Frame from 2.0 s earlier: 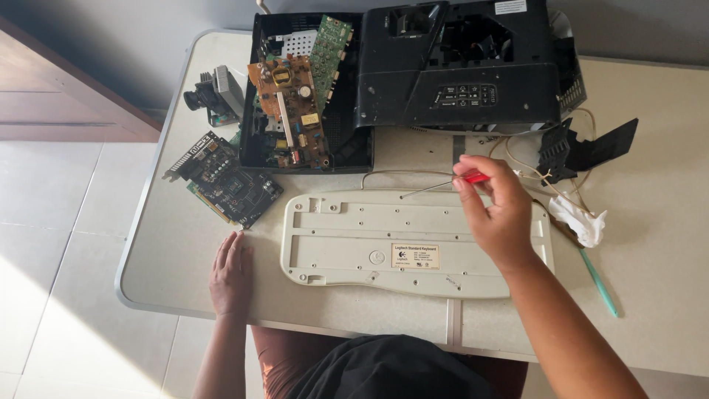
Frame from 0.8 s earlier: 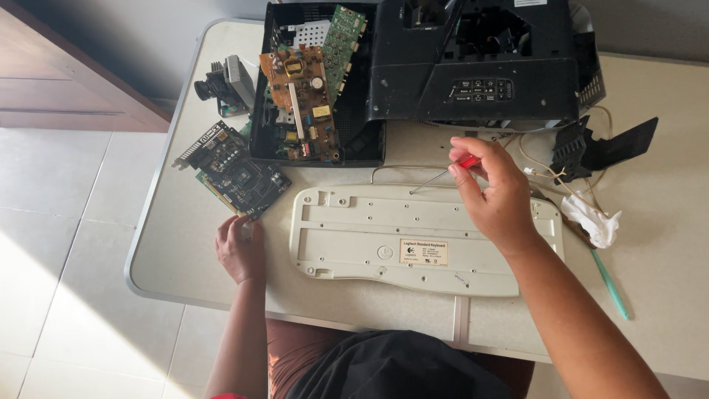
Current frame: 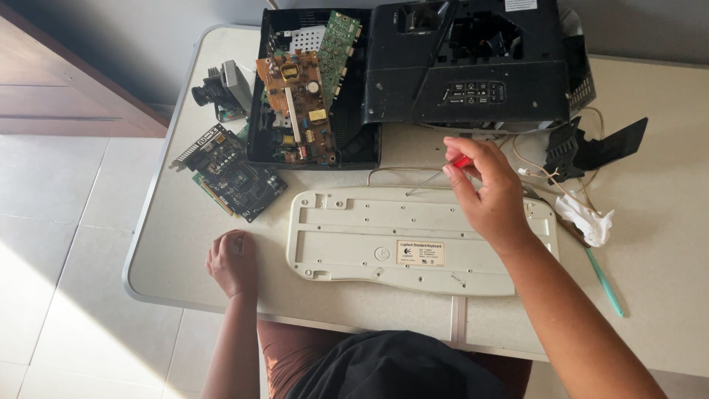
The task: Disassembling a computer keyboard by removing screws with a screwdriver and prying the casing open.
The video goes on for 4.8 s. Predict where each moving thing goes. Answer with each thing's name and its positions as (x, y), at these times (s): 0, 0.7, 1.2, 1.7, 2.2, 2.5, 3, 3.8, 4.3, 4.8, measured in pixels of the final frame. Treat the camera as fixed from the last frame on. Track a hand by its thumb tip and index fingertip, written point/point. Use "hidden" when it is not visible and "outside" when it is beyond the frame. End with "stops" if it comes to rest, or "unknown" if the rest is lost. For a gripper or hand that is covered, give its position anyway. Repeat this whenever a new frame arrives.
red-handled screwdriver: (450, 166) (446, 164) (439, 162) (437, 158) (435, 152) (440, 153) (436, 154) (426, 154) (434, 153) (436, 152)
left hand: (248, 235)/(243, 235) (282, 203)/(282, 197) (400, 180)/(400, 167) (437, 168)/(433, 154) (432, 167)/(419, 162) (439, 170)/(434, 152) (440, 167)/(428, 160) (429, 169)/(422, 155) (432, 164)/(423, 160) (436, 169)/(430, 156)
right hand: (448, 165)/(449, 139) (445, 162)/(447, 135) (436, 160)/(436, 131) (432, 161)/(422, 134) (422, 153)/(438, 141) (430, 155)/(438, 142) (431, 156)/(429, 142) (422, 155)/(423, 139) (418, 156)/(437, 138) (428, 157)/(432, 141)

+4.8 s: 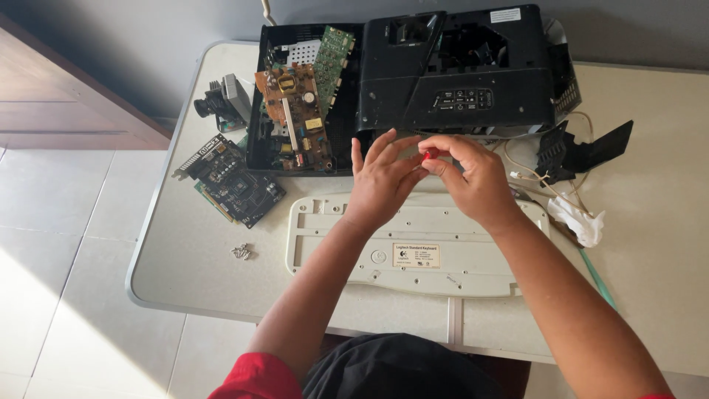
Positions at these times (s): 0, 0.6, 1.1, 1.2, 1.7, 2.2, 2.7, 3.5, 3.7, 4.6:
left hand: (428, 171)/(423, 159) (424, 165)/(414, 172) (421, 170)/(416, 161) (427, 172)/(420, 165) (425, 174)/(422, 159) (426, 167)/(417, 165) (424, 175)/(425, 157) (424, 173)/(416, 165) (424, 173)/(422, 160) (428, 172)/(421, 159)
right hand: (419, 160)/(422, 144) (415, 158)/(431, 142) (418, 158)/(417, 137) (413, 160)/(429, 132) (416, 162)/(422, 144) (420, 159)/(438, 138) (423, 162)/(427, 149) stops

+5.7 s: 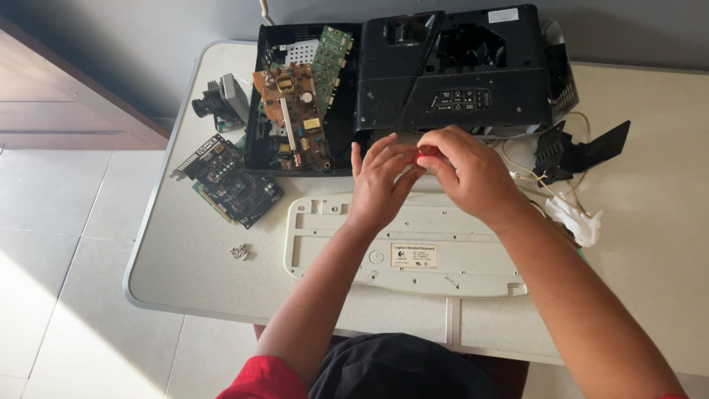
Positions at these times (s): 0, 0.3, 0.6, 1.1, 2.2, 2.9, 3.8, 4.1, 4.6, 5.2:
red-handled screwdriver: (424, 154) (419, 157) (423, 162) (421, 164) (449, 181) (468, 195) (453, 187) (457, 182) (503, 237) (499, 242)
left hand: (425, 170)/(418, 160) (420, 168)/(408, 164) (424, 172)/(411, 164) (420, 170)/(412, 167) (400, 207)/(397, 195) (400, 205)/(394, 196) (400, 200)/(395, 197) (399, 198)/(394, 194) (246, 246)/(244, 243) (236, 253)/(234, 249)
right hand: (416, 158)/(418, 147) (410, 166)/(409, 144) (408, 164)/(411, 149) (407, 169)/(405, 135) (454, 182)/(464, 155) (483, 197)/(509, 174) (461, 189)/(479, 164) (468, 183)/(489, 157) (520, 233)/(535, 220) (517, 240)/(531, 229)

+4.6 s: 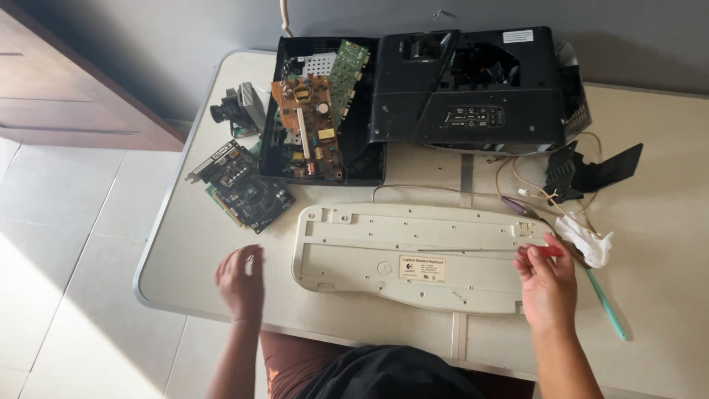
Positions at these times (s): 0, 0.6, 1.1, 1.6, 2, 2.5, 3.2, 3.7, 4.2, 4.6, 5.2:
red-handled screwdriver: (514, 252) (510, 256) (529, 254) (534, 268) (539, 274) (546, 252) (386, 216) (382, 210) stops
beige Logitech keyboard: (424, 257) (424, 257) (424, 256) (430, 260) (435, 267) (449, 270) stops
left hand: (258, 251)/(255, 248) (246, 258)/(245, 253) (298, 230)/(296, 218) (302, 241)/(298, 224) (306, 246)/(301, 228) (319, 248)/(317, 229) (347, 228)/(356, 219) (371, 219)/(375, 210) stops
right hand: (532, 249)/(547, 236) (529, 255)/(542, 245) (557, 260)/(576, 255) (564, 271)/(575, 260) (571, 276)/(580, 265) (582, 252)/(604, 243) (387, 217)/(384, 186) (381, 212)/(376, 184) (380, 211)/(375, 181) (378, 211)/(374, 183) (376, 212)/(371, 185)

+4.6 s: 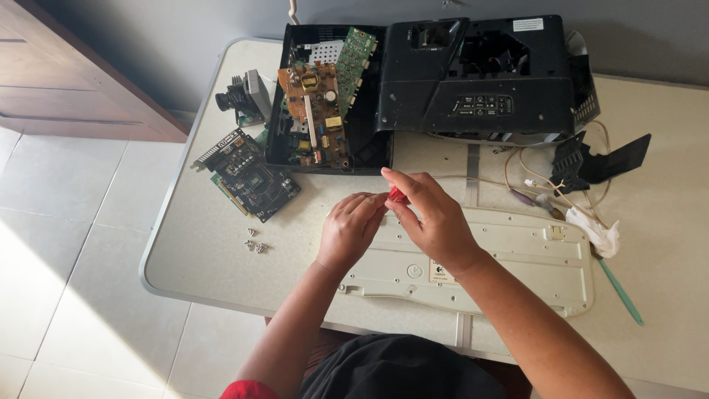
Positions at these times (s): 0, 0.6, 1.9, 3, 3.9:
red-handled screwdriver: (393, 197) (391, 198) (385, 194) (383, 196) (379, 200)
right hand: (388, 200)/(385, 172) (386, 201)/(382, 173) (380, 199)/(385, 187) (370, 200)/(387, 190) (374, 205)/(377, 195)

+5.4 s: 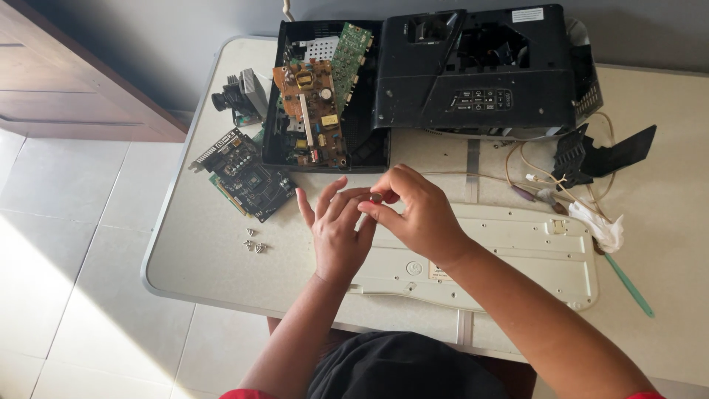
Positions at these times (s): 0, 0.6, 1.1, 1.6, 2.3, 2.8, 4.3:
red-handled screwdriver: (374, 198) (375, 197) (374, 197) (379, 199) (377, 198) (377, 199) (389, 208)
left hand: (372, 208)/(372, 204) (378, 207)/(371, 198) (377, 204)/(371, 198) (381, 204)/(376, 199) (381, 207)/(375, 199) (378, 203)/(372, 205) (369, 222)/(367, 215)
right hand: (362, 206)/(372, 192) (373, 200)/(361, 184) (367, 200)/(357, 185) (377, 200)/(359, 184) (373, 204)/(372, 192) (367, 208)/(375, 191) (389, 212)/(387, 189)

